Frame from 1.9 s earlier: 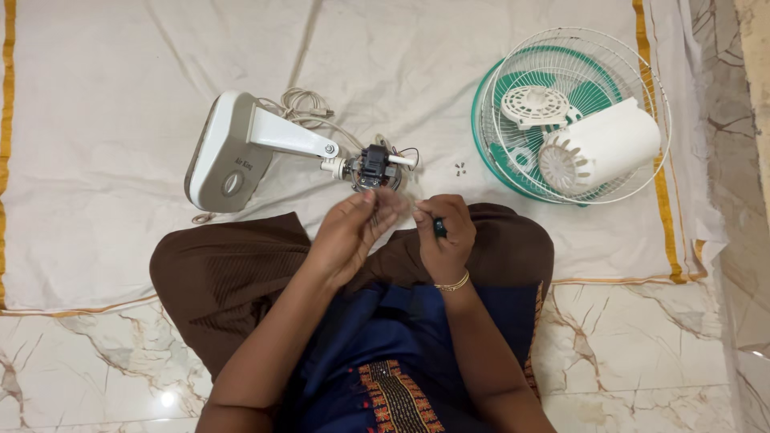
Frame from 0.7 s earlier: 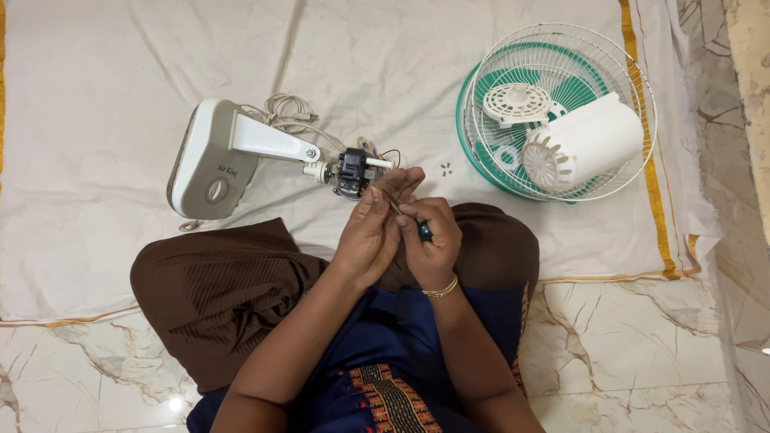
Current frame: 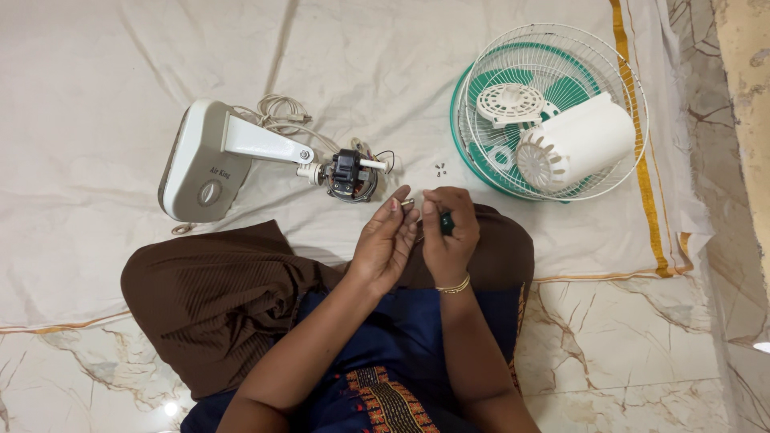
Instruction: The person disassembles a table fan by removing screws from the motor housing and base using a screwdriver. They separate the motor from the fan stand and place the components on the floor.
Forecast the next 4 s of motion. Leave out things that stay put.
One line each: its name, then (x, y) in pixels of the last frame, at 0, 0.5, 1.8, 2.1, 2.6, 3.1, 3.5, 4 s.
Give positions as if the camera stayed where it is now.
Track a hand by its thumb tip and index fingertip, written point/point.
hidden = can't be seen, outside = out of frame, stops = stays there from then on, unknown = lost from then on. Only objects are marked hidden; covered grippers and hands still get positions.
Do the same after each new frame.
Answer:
green-handled screwdriver: (444, 224) (453, 218) (482, 206) (479, 203) (471, 200) (360, 125) (356, 136) (353, 140)
white fan stand with motor: (260, 146) (260, 146) (260, 146) (260, 146) (260, 146) (224, 142) (232, 127) (233, 128)
long metal screw: (407, 202) (432, 193) (427, 160) (427, 158) (421, 163) stops
left hand: (395, 204)/(407, 190) (417, 196)/(431, 185) (431, 157)/(432, 142) (421, 165)/(428, 143) (353, 233)/(367, 218) (337, 199)/(321, 160) (332, 191)/(321, 161) (331, 194)/(317, 162)
right hand: (427, 202)/(428, 194) (433, 199)/(441, 187) (523, 185)/(529, 181) (511, 182)/(528, 175) (521, 195)/(528, 186) (411, 121)/(390, 102) (399, 121)/(381, 135) (403, 129)/(384, 151)

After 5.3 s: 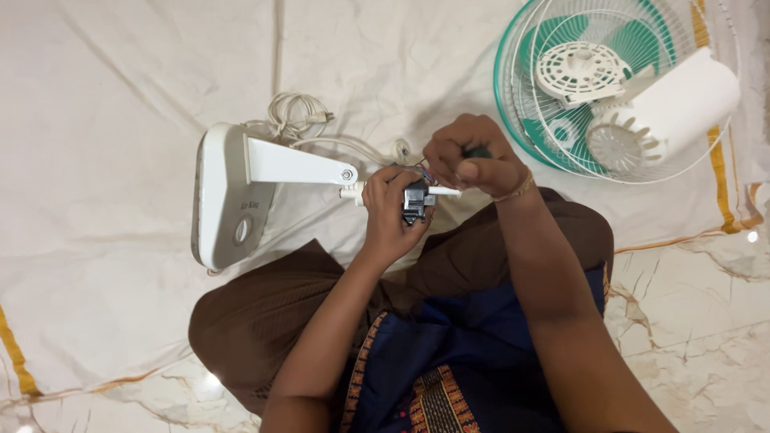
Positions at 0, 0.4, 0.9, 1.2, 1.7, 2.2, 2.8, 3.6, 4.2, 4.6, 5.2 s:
green-handled screwdriver: (467, 155) (473, 153) (487, 180) (491, 185) (454, 199) (503, 239) (480, 229) hidden hidden (489, 213) (492, 218)
white fan stand with motor: (295, 168) (299, 176) (300, 181) stops
left hand: (430, 210)/(415, 174) (438, 215)/(423, 180) (441, 218)/(428, 183) (441, 216)/(426, 182) (440, 223)/(421, 186) (434, 228)/(424, 197) stops
right hand: (469, 175)/(472, 176) (441, 140)/(458, 148) (447, 165)/(462, 182) (455, 177)/(466, 194) (428, 228)/(457, 218) (471, 255)/(483, 235) (465, 234)/(493, 222) (491, 255)/(489, 250) (495, 252)/(472, 242) (480, 213)/(475, 211) (489, 213)/(500, 232)

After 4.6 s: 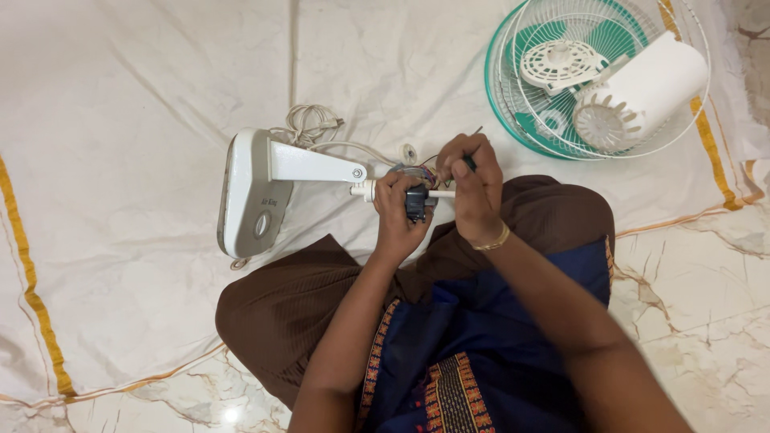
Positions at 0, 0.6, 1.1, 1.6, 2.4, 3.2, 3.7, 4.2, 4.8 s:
green-handled screwdriver: (464, 164) (467, 168) (469, 172) (456, 152) (453, 192) hidden hidden hidden (494, 143)
left hand: (427, 209)/(415, 179) (427, 207)/(416, 178) (430, 207)/(417, 179) (428, 209)/(416, 181) (428, 203)/(416, 175) (427, 205)/(413, 174) (425, 206)/(412, 171) (427, 206)/(411, 172) (422, 213)/(416, 162)
right hand: (455, 163)/(453, 164) (465, 165)/(481, 188) (475, 190)/(467, 167) (468, 156)/(466, 169) (460, 172)/(447, 193) (466, 177)/(468, 201) (456, 176)/(460, 196) (440, 163)/(460, 178) (575, 130)/(539, 143)

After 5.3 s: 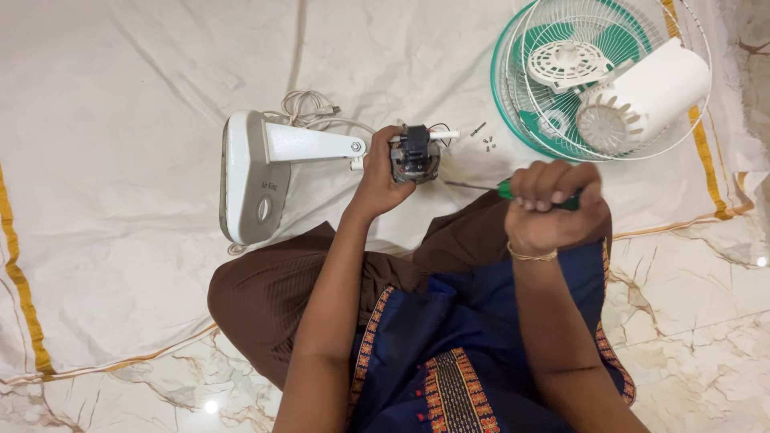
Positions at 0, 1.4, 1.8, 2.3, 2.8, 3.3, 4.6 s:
green-handled screwdriver: (508, 189) hidden hidden (449, 145) (449, 148) hidden (443, 163)
left hand: (409, 180)/(399, 129) (426, 174)/(387, 121) (427, 174)/(388, 122) (426, 174)/(389, 121) (427, 171)/(387, 119) stops
right hand: (606, 187)/(558, 198) (465, 154)/(457, 176) (462, 153)/(454, 176) (443, 137)/(447, 143) (441, 124)/(445, 139) (423, 130)/(424, 151) (464, 146)/(434, 148)

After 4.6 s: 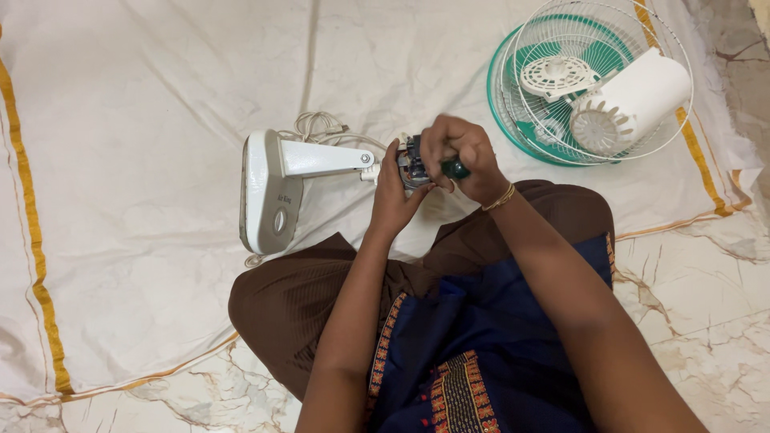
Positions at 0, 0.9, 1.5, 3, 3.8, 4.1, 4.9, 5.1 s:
green-handled screwdriver: (452, 168) (457, 152) (460, 142) hidden (445, 162) stops
right hand: (471, 150)/(443, 157) (471, 180)/(449, 185) (447, 146)/(449, 139) (433, 164)/(429, 154) (449, 151)/(459, 146) (456, 182)/(434, 176) (447, 170)/(446, 144) (450, 171)/(464, 160)

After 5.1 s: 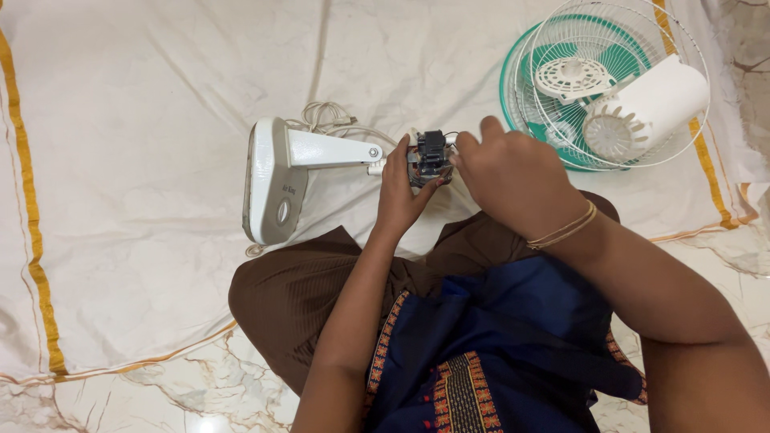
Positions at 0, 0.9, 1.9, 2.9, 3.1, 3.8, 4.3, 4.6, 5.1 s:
green-handled screwdriver: (455, 156) (463, 136) (452, 135) (452, 143) (448, 138) (465, 138) (460, 141) (457, 140) (471, 143)
right hand: (460, 165)/(476, 154) (446, 141)/(448, 125) (473, 110)/(448, 108) (429, 165)/(436, 132) (447, 149)/(442, 113) (444, 136)/(467, 114) (461, 143)/(459, 113) (485, 120)/(460, 111) (466, 132)/(466, 127)

